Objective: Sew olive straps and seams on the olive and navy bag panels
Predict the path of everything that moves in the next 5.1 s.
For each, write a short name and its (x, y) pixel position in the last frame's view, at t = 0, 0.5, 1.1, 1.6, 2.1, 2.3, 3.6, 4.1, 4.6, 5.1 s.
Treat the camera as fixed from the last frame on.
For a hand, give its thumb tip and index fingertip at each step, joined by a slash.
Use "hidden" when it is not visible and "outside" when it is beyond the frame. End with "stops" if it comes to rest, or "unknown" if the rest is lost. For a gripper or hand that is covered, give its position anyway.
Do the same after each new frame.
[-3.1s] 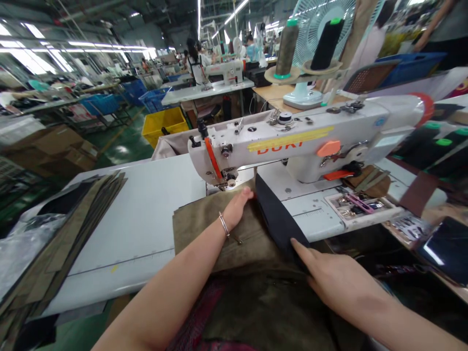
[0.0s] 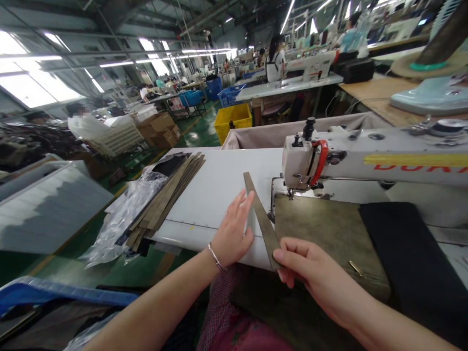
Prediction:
olive and navy bag panel: (340, 249) (340, 249) (349, 242) (336, 236) (338, 239) (339, 242) (348, 248) (347, 263) (389, 282) (376, 282)
olive strap: (262, 220) (262, 232) (294, 248) (289, 244) stops
left hand: (254, 228)/(255, 198) (261, 207)/(271, 199) (290, 230)/(298, 217) (284, 229)/(295, 220) (286, 226)/(297, 216) (287, 224)/(298, 214) (272, 267)/(285, 257) (288, 279)/(290, 284) outside outside
right hand: (271, 253)/(282, 273) (288, 230)/(287, 208) (303, 225)/(294, 206) (304, 228)/(296, 208) (304, 224)/(297, 204) (304, 222)/(299, 203) (390, 256)/(377, 239) outside outside outside/(324, 321)

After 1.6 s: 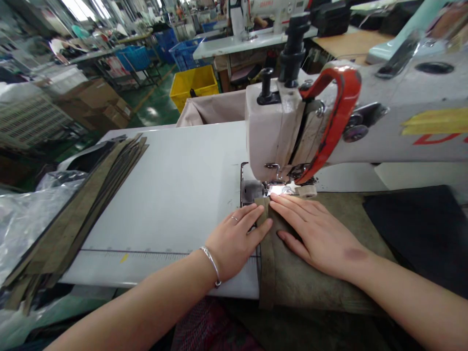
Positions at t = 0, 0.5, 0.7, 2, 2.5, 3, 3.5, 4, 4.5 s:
olive and navy bag panel: (333, 258) (332, 257) (332, 257) (342, 259) (331, 259) (395, 303) (379, 305) (372, 308) (372, 312)
olive strap: (266, 252) (269, 249) (271, 250) (267, 253) (267, 253) (267, 253) (267, 253) (269, 317) (260, 228)
left hand: (259, 238)/(272, 222) (261, 232)/(274, 216) (261, 228)/(275, 213) (243, 304)/(260, 287) (268, 290)/(270, 291) outside outside (272, 294)/(282, 280) (278, 282)/(266, 290)
right hand: (283, 232)/(272, 205) (283, 226)/(274, 199) (284, 223)/(275, 197) (399, 271)/(382, 247) outside outside outside outside outside

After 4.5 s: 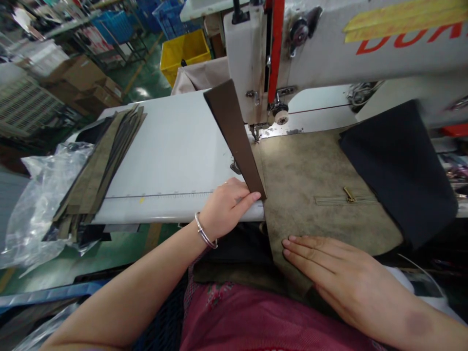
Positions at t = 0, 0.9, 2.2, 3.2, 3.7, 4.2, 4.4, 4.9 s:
olive and navy bag panel: (329, 210) (327, 194) (309, 170) (294, 208) (296, 191) (300, 174) (292, 175) (291, 178)
olive strap: (250, 171) (269, 219) (258, 186) (249, 180) (249, 180) (249, 180) (249, 180) (251, 176)
left hand: (260, 194)/(253, 207) (262, 208)/(271, 197) (254, 159)/(263, 153) (145, 182)/(160, 177) (245, 153)/(250, 133) (278, 211)/(267, 203) (229, 201)/(234, 189) (242, 203)/(246, 198)
right hand: (316, 273)/(284, 256) (302, 255)/(279, 247) (284, 195)/(266, 186) (289, 200)/(268, 193) unknown

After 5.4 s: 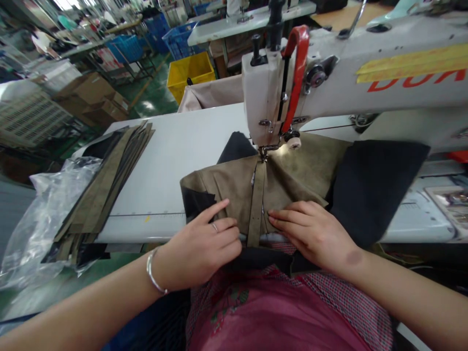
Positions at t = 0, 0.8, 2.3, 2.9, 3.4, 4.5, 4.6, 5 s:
olive strap: (257, 200) (259, 192) (265, 201) (266, 201) (267, 202) (264, 187) stops
left hand: (239, 258)/(242, 252) (252, 215)/(264, 209) (265, 221)/(271, 207) (259, 193)/(261, 176) (261, 195)/(269, 183) (281, 222)/(270, 205) (282, 250)/(268, 220) (250, 224)/(265, 209)
right hand: (283, 230)/(269, 222) (279, 232)/(266, 220) (281, 212)/(270, 198) (283, 213)/(270, 199) (283, 214)/(267, 198) (283, 193)/(268, 183) (285, 196)/(269, 190) (277, 212)/(267, 194)

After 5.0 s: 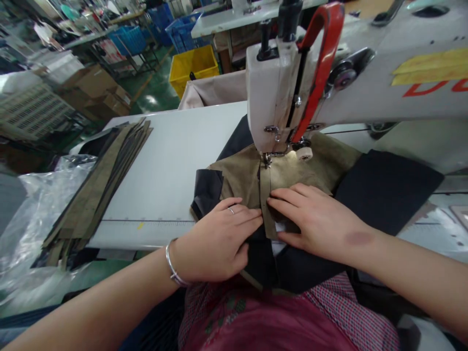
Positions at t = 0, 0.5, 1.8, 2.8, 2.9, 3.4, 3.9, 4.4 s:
left hand: (250, 240)/(266, 223) (269, 223)/(267, 209) (267, 202)/(268, 200) (271, 207)/(264, 198) (269, 202)/(264, 199) (265, 212)/(266, 207) (266, 198)/(255, 211) (269, 194)/(256, 208)
right hand: (280, 226)/(269, 205) (275, 222)/(272, 204) (272, 201)/(271, 198) (275, 200)/(273, 200) (275, 200)/(272, 200) (275, 214)/(271, 210) (283, 220)/(270, 216) (286, 220)/(271, 216)

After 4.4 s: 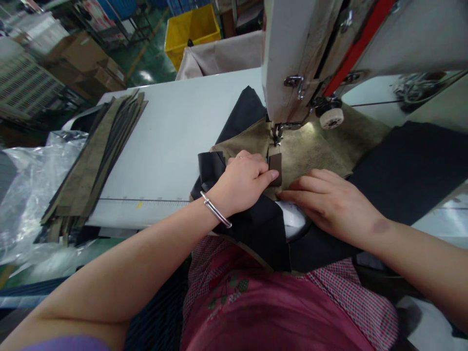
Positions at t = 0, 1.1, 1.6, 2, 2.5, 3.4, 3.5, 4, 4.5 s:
olive and navy bag panel: (318, 185) (315, 177) (314, 163) (311, 161) (311, 161) (313, 166) (312, 165) (313, 156) (315, 154)
olive strap: (275, 168) (275, 163) (276, 155) (275, 148) (275, 144) (275, 159) (275, 159) (275, 154) (276, 152)
left hand: (278, 172)/(263, 187) (272, 185)/(279, 181) (272, 170)/(279, 166) (274, 152)/(266, 163) (273, 147)/(263, 162) (268, 173)/(276, 166) (269, 171)/(276, 165) (269, 163)/(276, 159) (268, 160)/(276, 157)
right hand: (296, 201)/(279, 196) (294, 188)/(279, 173) (294, 170)/(280, 159) (295, 170)/(284, 161) (295, 176)/(277, 166) (296, 171)/(281, 161) (296, 170)/(281, 161) (296, 162)/(281, 154) (296, 160)/(280, 150)

